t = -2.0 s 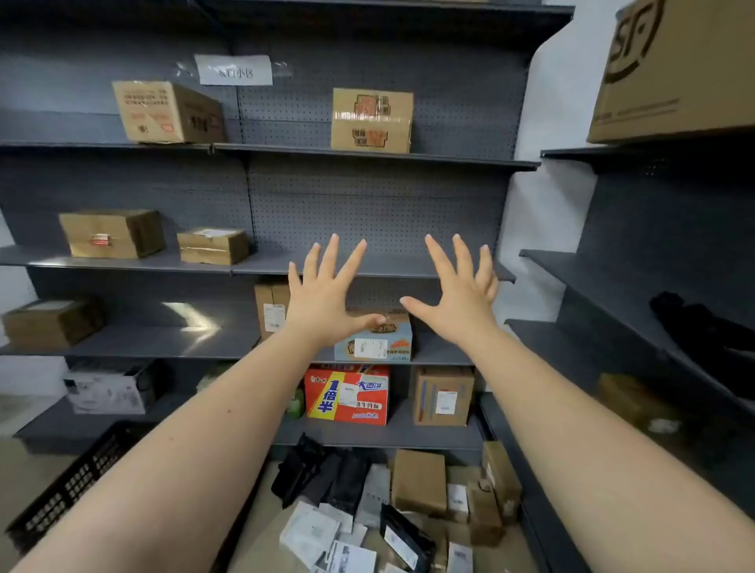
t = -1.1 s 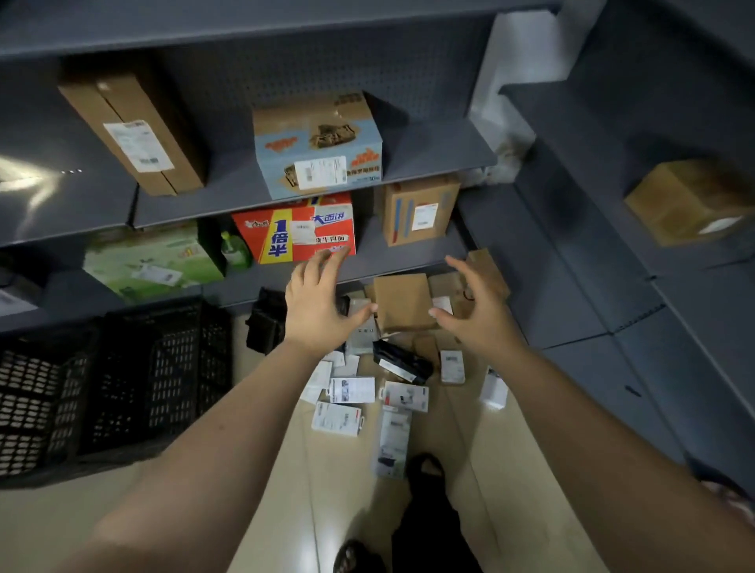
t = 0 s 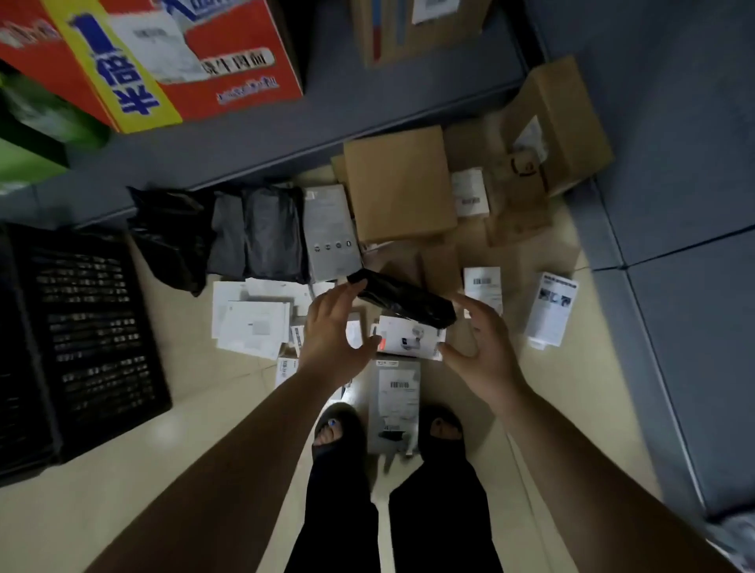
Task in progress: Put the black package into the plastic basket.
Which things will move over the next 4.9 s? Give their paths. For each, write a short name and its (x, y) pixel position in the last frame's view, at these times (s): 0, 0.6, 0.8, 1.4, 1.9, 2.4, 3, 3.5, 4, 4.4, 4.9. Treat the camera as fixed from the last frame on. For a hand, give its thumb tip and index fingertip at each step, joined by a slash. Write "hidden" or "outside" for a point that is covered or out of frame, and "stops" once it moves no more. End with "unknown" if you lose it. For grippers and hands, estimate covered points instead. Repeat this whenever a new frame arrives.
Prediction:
flat black package with white label: (403, 298) (400, 295) (402, 298) (408, 259) outside hidden hidden hidden hidden hidden outside
left hand: (374, 336)/(360, 281) (376, 309)/(402, 273) (381, 307)/(392, 274) (390, 304)/(370, 280) unknown
right hand: (437, 345)/(453, 300) (424, 326)/(437, 287) (428, 320)/(446, 285) (445, 285)/(474, 241) unknown

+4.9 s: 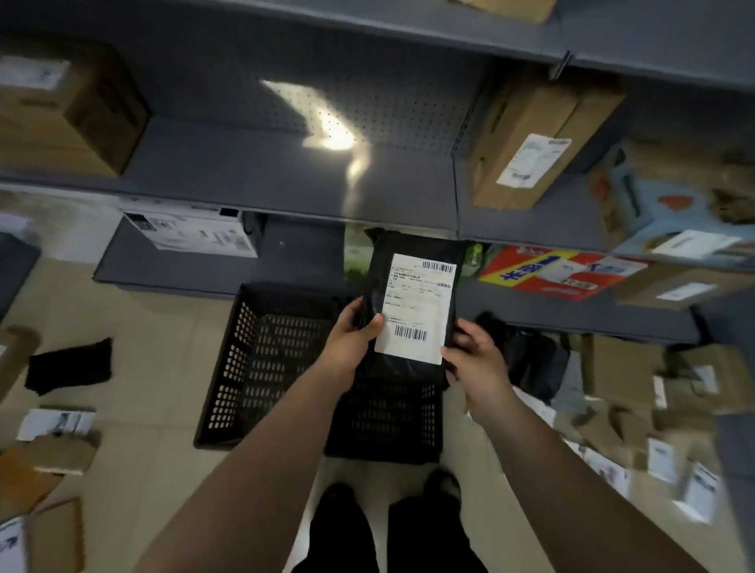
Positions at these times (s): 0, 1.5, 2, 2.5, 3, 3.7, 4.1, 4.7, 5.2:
flat black package with white label: (412, 307) (399, 407) (409, 416) stops
left hand: (383, 317)/(370, 302) (385, 422)/(385, 411) (397, 377)/(396, 368) (463, 364)/(464, 354) (642, 386)/(634, 369) (695, 361)/(697, 350) (663, 320)/(659, 316) (578, 344)/(574, 341) (539, 349)/(532, 353)
right hand: (437, 352)/(451, 326) (408, 426)/(409, 423) (420, 395)/(423, 380) (500, 399)/(507, 380) (694, 461)/(710, 438) outside (730, 385)/(738, 371) (625, 394)/(625, 383) (575, 377)/(567, 376)

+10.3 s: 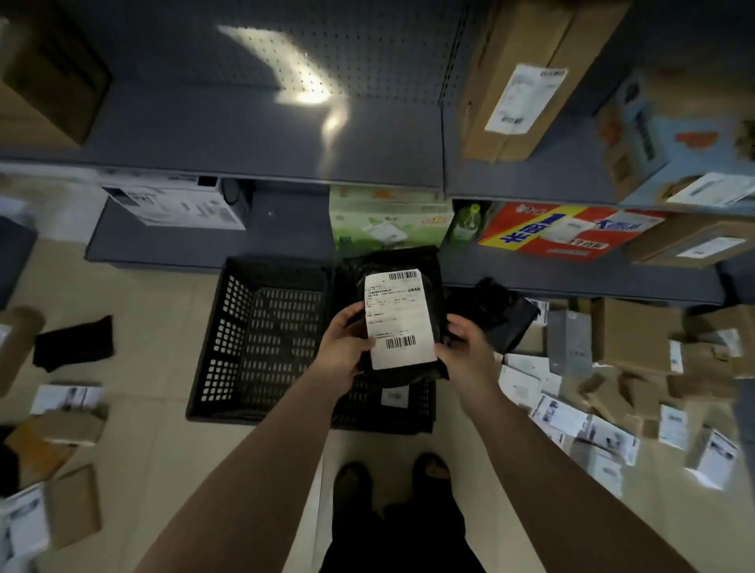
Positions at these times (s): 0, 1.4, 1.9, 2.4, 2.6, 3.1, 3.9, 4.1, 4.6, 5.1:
glossy black package with white label: (399, 317) (395, 381) stops
left hand: (373, 347)/(367, 308) (380, 385)/(380, 377) (385, 313)/(389, 305) (470, 263)/(477, 242) (563, 248)/(572, 236) outside/(731, 182) (615, 260)/(624, 242) (561, 278)/(559, 272) (481, 305)/(477, 300) (478, 294)/(482, 301)
right hand: (434, 346)/(444, 319) (400, 396)/(406, 383) (436, 351)/(440, 335) (535, 315)/(553, 280) (646, 321)/(676, 276) outside (714, 292)/(726, 266) (655, 306)/(654, 290) (527, 317)/(528, 310) (504, 316)/(509, 313)

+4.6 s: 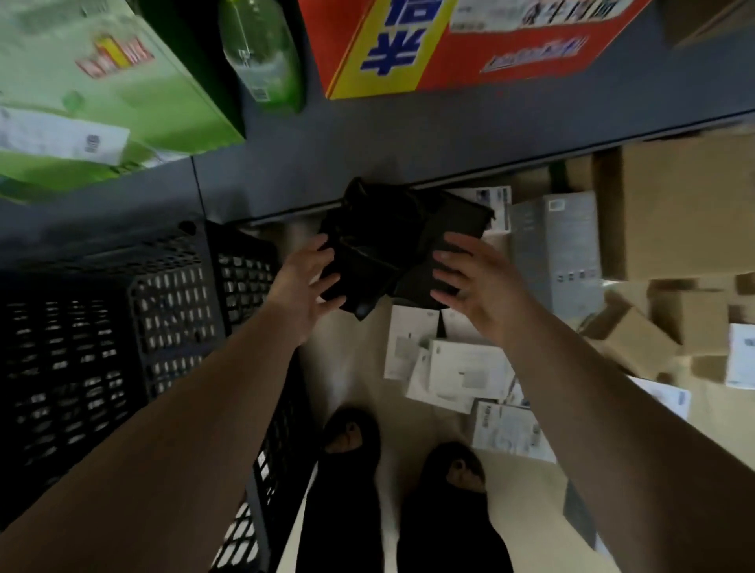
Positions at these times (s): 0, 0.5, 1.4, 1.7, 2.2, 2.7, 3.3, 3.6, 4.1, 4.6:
bulky black package with white label: (372, 246) (373, 240) hidden hidden hidden hidden hidden hidden outside (174, 428)
left hand: (330, 257)/(330, 242) (323, 230)/(344, 240) unknown
right hand: (444, 260)/(444, 238) (401, 261)/(418, 243) unknown

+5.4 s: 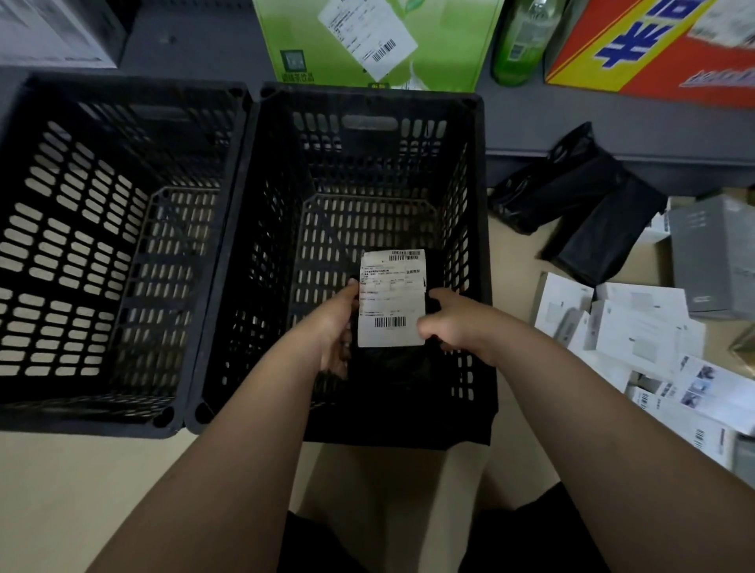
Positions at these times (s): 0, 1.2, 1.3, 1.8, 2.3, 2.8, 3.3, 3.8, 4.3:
bulky black package with white label: (394, 317) (407, 334) (418, 311) (418, 311) (418, 311) (418, 311) (418, 311) (418, 311) hidden
small crumpled black package: (552, 181) (552, 181) (552, 181) (552, 181) (552, 181) (552, 181) (552, 181) (552, 181) (579, 184)
left hand: (356, 281)/(378, 313) (376, 281)/(387, 301) (380, 267)/(390, 278) (467, 301)/(448, 259) outside unknown
right hand: (422, 334)/(413, 304) (407, 344)/(406, 314) (404, 326)/(395, 300) (532, 316)/(547, 272) outside unknown

